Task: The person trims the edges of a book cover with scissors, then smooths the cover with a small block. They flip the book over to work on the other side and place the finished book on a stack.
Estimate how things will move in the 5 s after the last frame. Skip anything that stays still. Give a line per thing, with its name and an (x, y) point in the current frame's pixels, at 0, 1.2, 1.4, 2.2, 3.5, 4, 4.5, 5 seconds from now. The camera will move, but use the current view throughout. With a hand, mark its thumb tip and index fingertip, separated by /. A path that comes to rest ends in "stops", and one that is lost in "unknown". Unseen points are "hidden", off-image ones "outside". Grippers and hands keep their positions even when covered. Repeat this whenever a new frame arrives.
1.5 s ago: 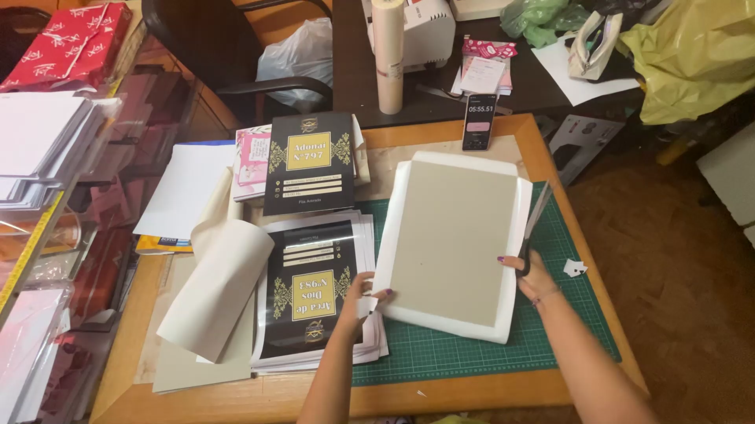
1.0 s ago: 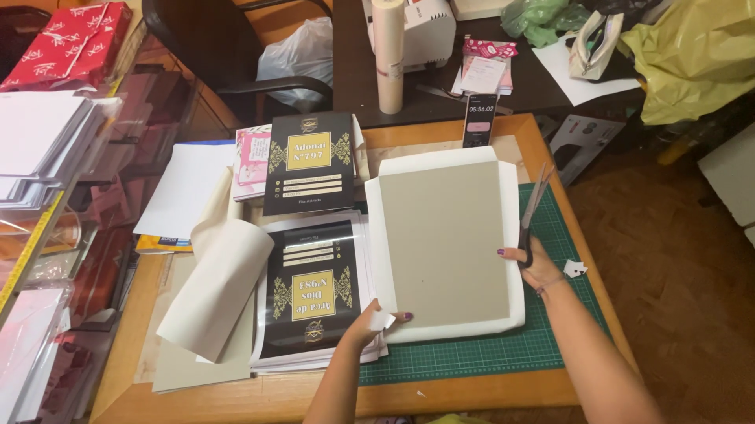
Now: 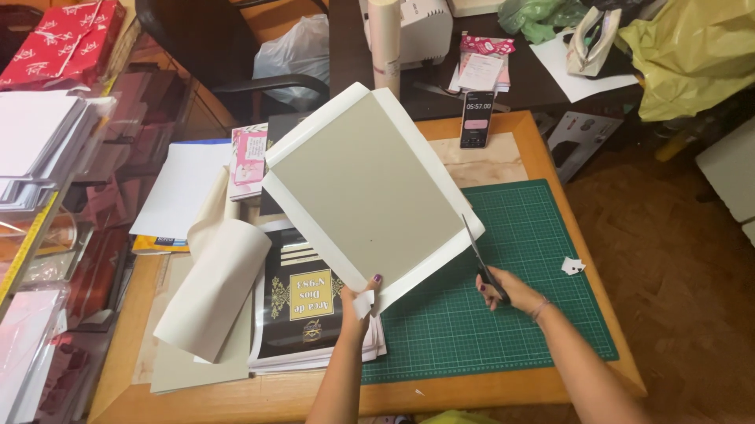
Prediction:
grey board book cover with white flaps and black front: (370, 194) (369, 209) (370, 210) (380, 209) (401, 231) (407, 229) (404, 232) (378, 219)
black-handled scissors: (480, 259) (485, 256) (486, 255) (487, 252) (504, 226) (512, 225) (506, 226) (486, 268)
bunch of small white paper offcuts: (363, 303) (374, 314) (376, 314) (378, 315) (406, 331) (411, 329) (409, 329) (396, 312)
left hand: (376, 276)/(374, 279) (390, 289)/(387, 285) (392, 285)/(389, 280) (398, 285)/(392, 275) (422, 303)/(418, 291) (427, 300)/(427, 300) (424, 301)/(423, 294) (408, 286)/(404, 281)
right hand: (474, 287)/(478, 285) (476, 278)/(484, 280) (477, 277)/(485, 279) (474, 277)/(473, 264) (461, 269)/(462, 251) (465, 268)/(467, 259) (472, 270)/(472, 266) (484, 293)/(489, 300)

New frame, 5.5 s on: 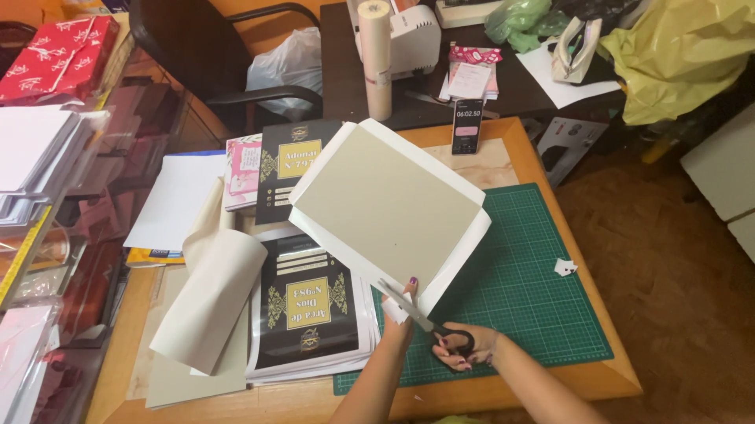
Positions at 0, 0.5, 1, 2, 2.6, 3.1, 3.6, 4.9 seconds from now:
grey board book cover with white flaps and black front: (388, 213) (380, 216) (397, 222) (437, 243) (427, 270) (428, 270) (423, 255) (370, 212)
black-handled scissors: (427, 324) (440, 337) (525, 226) (554, 220) (529, 217) (525, 210) (525, 208) (489, 266)
bunch of small white paper offcuts: (395, 310) (391, 308) (392, 320) (329, 311) (335, 320) (328, 318) (339, 321) (333, 315)
left hand: (415, 279)/(402, 297) (407, 281)/(401, 298) (413, 294)/(410, 285) (352, 274)/(358, 268) (369, 306)/(368, 314) (364, 303)/(367, 305) (366, 296)/(367, 299) (346, 283)/(317, 284)
right hand: (441, 343)/(448, 355) (449, 364)/(466, 358) (499, 236)/(495, 223) (524, 240)/(531, 230) (505, 240)/(508, 232) (502, 233)/(507, 225) (504, 221)/(511, 216) (484, 285)/(476, 277)

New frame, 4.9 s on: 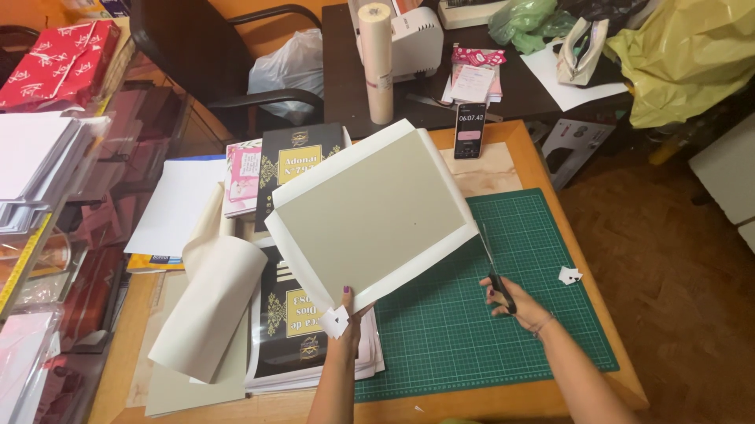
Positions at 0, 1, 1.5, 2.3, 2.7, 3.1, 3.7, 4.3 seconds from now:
grey board book cover with white flaps and black front: (372, 217) (379, 218) (382, 223) (383, 230) (386, 224) (387, 225) (387, 221) (392, 213)
bunch of small white paper offcuts: (335, 320) (340, 324) (343, 329) (345, 336) (343, 332) (344, 332) (346, 327) (347, 322)
left hand: (348, 289)/(319, 289) (356, 293)/(328, 291) (360, 297)/(330, 298) (361, 304)/(342, 298) (363, 300)/(350, 297) (363, 299)/(354, 298) (363, 294)/(349, 289) (365, 289)/(354, 288)
right hand: (487, 291)/(479, 282) (482, 283)/(474, 284) (483, 285)/(487, 292) (480, 284)/(490, 291) (486, 283)/(493, 290) (485, 282)/(491, 287) (488, 284)/(488, 284) (491, 292)/(482, 285)

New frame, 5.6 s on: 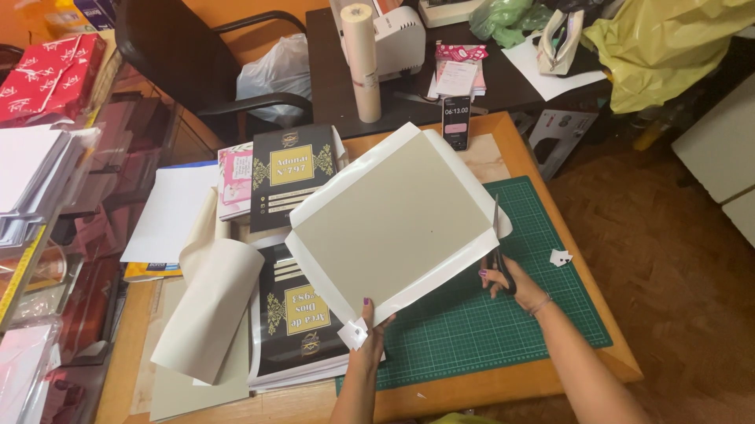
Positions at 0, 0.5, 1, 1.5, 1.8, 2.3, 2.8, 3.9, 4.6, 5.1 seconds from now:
grey board book cover with white flaps and black front: (394, 225) (395, 225) (398, 230) (394, 225) (404, 230) (412, 236) (415, 238) (431, 255) (449, 282) (452, 282)
black-handled scissors: (498, 250) (497, 250) (496, 250) (494, 251) (495, 250) (512, 231) (516, 226) (546, 254) (476, 269) (449, 274)
bunch of small white paper offcuts: (354, 333) (355, 333) (360, 335) (355, 332) (361, 335) (373, 339) (375, 340) (380, 342) (402, 343) (402, 344)
left hand: (369, 299)/(362, 294) (371, 300)/(354, 294) (374, 302)/(366, 301) (373, 299)/(362, 296) (378, 302)/(371, 303) (388, 307)/(376, 304) (390, 308)/(375, 302) (397, 315)/(379, 311) (413, 323)/(414, 330) (424, 329)/(427, 355)
right hand: (480, 272)/(480, 271) (481, 272)/(484, 272) (476, 270)/(473, 269) (475, 273)/(470, 269) (472, 268)/(468, 267) (475, 261)/(476, 248) (476, 263)/(479, 248) (528, 265)/(532, 271) (466, 284)/(480, 290) (444, 292)/(455, 302)

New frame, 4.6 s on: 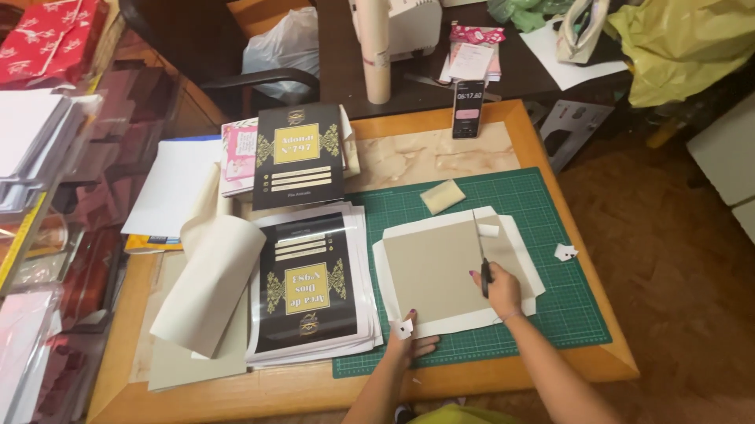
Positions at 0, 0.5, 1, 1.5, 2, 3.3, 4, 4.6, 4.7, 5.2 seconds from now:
black-handled scissors: (484, 259) (457, 263) (431, 287) (432, 284) (446, 251) (432, 179) stops
bunch of small white paper offcuts: (403, 329) (404, 329) (405, 265) (406, 258) (393, 265) (408, 257) (533, 246) (558, 242) (565, 247) (565, 247)
left hand: (416, 309)/(416, 316) (427, 316)/(429, 342) (432, 248)/(440, 253) (430, 232)/(445, 234) (404, 253)/(413, 249) (423, 252)/(428, 251) (443, 279)/(452, 271) (418, 294)/(425, 285) (413, 296)/(413, 281) (397, 293)/(388, 275)
right hand: (472, 274)/(486, 280) (450, 281)/(460, 291) (445, 302)/(446, 318) (456, 294)/(444, 319) (445, 276)/(432, 274) (407, 258)/(400, 253) (534, 248)/(538, 246) (551, 244)/(568, 232) (528, 244)/(534, 229) (500, 264)/(509, 238)

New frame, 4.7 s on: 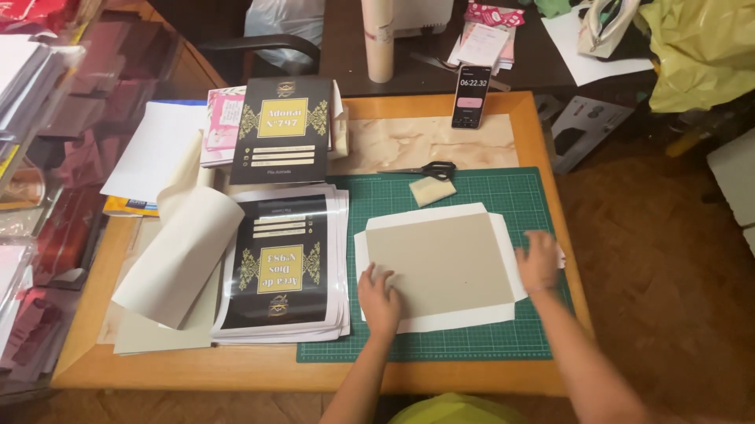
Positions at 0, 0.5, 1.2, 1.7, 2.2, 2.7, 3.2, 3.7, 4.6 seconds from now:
grey board book cover with white flaps and black front: (439, 266) (438, 266) (439, 268) (439, 268) (448, 261) (458, 249) (428, 205) (426, 217) (439, 281)
left hand: (390, 290)/(392, 275) (374, 285)/(368, 266) (392, 295)/(375, 267) (398, 293)/(375, 264) (381, 282)/(374, 264) (371, 248)/(359, 207) (362, 232)/(356, 229) (356, 248)/(354, 239) (362, 260)/(375, 246)
right hand: (518, 248)/(525, 233) (486, 265)/(499, 240) (490, 263)/(504, 237) (501, 259)/(520, 231) (504, 245)/(517, 218) (516, 242)/(515, 221) (530, 217)/(514, 217) (497, 244)/(494, 231) (509, 266)/(486, 249)

